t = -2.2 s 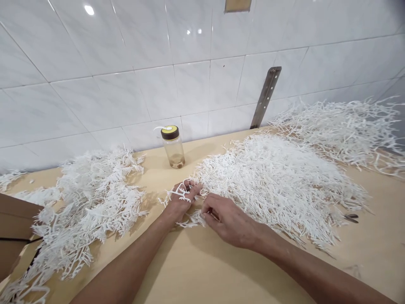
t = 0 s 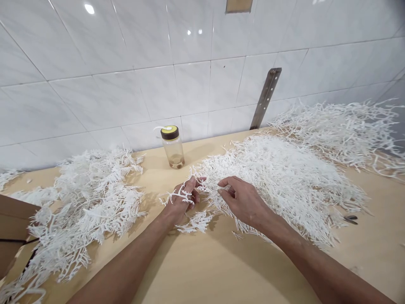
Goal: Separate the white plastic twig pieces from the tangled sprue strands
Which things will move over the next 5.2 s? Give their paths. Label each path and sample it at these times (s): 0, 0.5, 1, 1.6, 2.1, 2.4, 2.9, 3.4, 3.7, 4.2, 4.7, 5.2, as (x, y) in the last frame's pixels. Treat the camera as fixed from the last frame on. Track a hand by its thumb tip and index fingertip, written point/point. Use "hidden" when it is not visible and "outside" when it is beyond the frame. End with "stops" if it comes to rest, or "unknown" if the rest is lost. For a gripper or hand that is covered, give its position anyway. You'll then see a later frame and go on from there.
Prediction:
white plastic sprue strand with twigs: (187, 201) (188, 201) (189, 202) (189, 203) (189, 204) (190, 203) (189, 204) (190, 202) (190, 202) (190, 207) stops
left hand: (194, 177)/(204, 181) (195, 178)/(205, 182) (197, 179)/(208, 182) (200, 182)/(206, 196) (199, 182)/(206, 194) (202, 188)/(208, 194) (199, 183)/(208, 192) (198, 188)/(211, 190) (203, 193)/(211, 188) (214, 203)/(215, 188) (211, 193)/(211, 194) (210, 189)/(203, 209)
right hand: (222, 190)/(220, 189) (213, 201)/(210, 194) (213, 198)/(210, 193) (215, 193)/(214, 197) (215, 193)/(213, 197) (216, 192)/(216, 197) (218, 191)/(218, 196) (218, 189)/(219, 195) (218, 189)/(219, 195) (220, 190)/(218, 193) (219, 192)/(213, 194) (217, 195)/(218, 200)

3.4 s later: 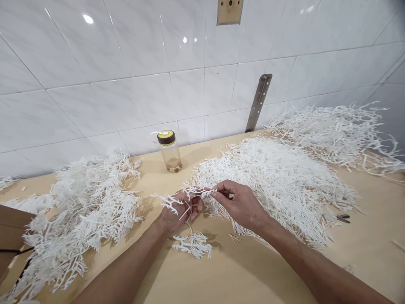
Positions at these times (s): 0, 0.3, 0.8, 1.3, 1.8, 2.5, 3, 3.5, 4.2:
left hand: (194, 191)/(208, 194) (200, 196)/(207, 192) (210, 206)/(211, 191) (207, 196)/(208, 197) (206, 192)/(200, 213) (208, 196)/(206, 208) (208, 196)/(207, 208) (209, 198)/(204, 210) (204, 189)/(201, 198)

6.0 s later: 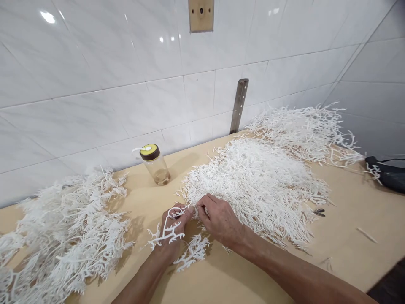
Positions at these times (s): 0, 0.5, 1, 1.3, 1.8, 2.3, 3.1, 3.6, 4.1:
white plastic sprue strand with twigs: (177, 229) (171, 230) (177, 234) (175, 237) (176, 236) (175, 233) (174, 232) (173, 232) (162, 220)
left hand: (193, 208)/(187, 219) (188, 203)/(181, 219) (191, 206)/(189, 220) (193, 209)/(189, 219) (195, 208)/(195, 219) (188, 205)/(195, 201) (188, 204)/(199, 204) (192, 208)/(190, 220) (177, 197)/(175, 206)
right hand: (200, 205)/(200, 213) (200, 203)/(200, 198) (194, 211)/(194, 212) (198, 211)/(197, 214) (208, 197)/(207, 200) (192, 213)/(187, 206) (192, 213)/(195, 219) (193, 215)/(199, 223) (194, 229)/(196, 238)

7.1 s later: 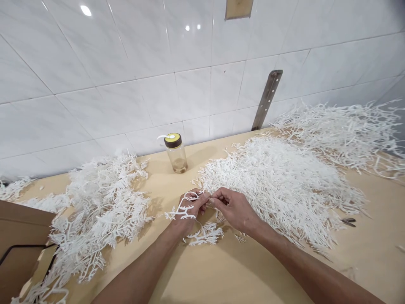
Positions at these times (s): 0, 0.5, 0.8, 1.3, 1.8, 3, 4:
white plastic sprue strand with twigs: (190, 213) (186, 205) (186, 207) (187, 203) (196, 203) (193, 206) (192, 209)
left hand: (211, 193)/(207, 203) (202, 187)/(200, 196) (191, 179)/(202, 187) (186, 178)/(198, 182) (189, 178)/(201, 185) (209, 200)/(208, 204) (213, 202)/(214, 206)
right hand: (210, 199)/(210, 204) (209, 208)/(210, 214) (226, 186)/(225, 183) (209, 217)/(211, 218) (216, 200)/(216, 201) (218, 192)/(220, 200) (217, 199)/(219, 205)

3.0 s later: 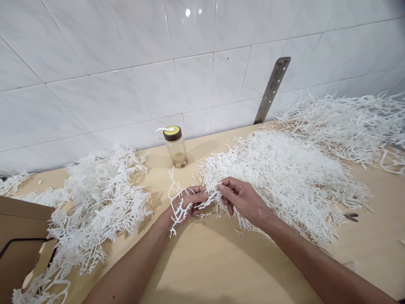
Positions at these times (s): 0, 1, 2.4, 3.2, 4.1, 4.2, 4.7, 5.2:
white plastic sprue strand with twigs: (193, 201) (192, 204) (191, 204) (194, 207) (195, 211) (196, 211) (198, 216) (197, 212)
left hand: (210, 194)/(208, 199) (213, 197)/(214, 201) (214, 199)/(211, 199) (213, 195)/(209, 193) (211, 193)/(208, 192) (210, 193)/(208, 191) (216, 196)/(217, 189) (217, 195)/(215, 190)
right hand: (219, 186)/(220, 195) (217, 193)/(220, 200) (221, 192)/(218, 187) (218, 197)/(216, 199) (219, 195)/(216, 198) (218, 195)/(215, 198) (219, 189)/(218, 195) (220, 189)/(220, 196)

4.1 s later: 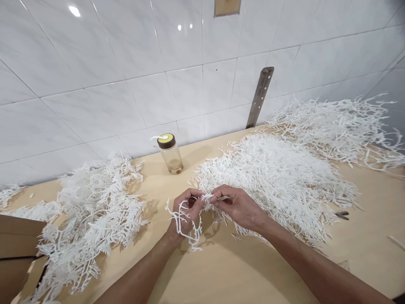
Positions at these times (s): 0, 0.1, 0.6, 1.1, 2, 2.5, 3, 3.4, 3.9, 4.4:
white plastic sprue strand with twigs: (191, 218) (192, 219) (194, 224) (193, 219) (202, 224) (192, 219) (190, 217) (188, 217) (192, 219) (193, 221)
left hand: (206, 199)/(203, 198) (205, 199)/(203, 197) (211, 202)/(212, 195) (211, 201)/(210, 195) (207, 205)/(211, 203) (208, 202)/(209, 203) (208, 201)/(206, 205) (207, 201)/(205, 208) (211, 204)/(207, 209) (212, 208)/(208, 211)

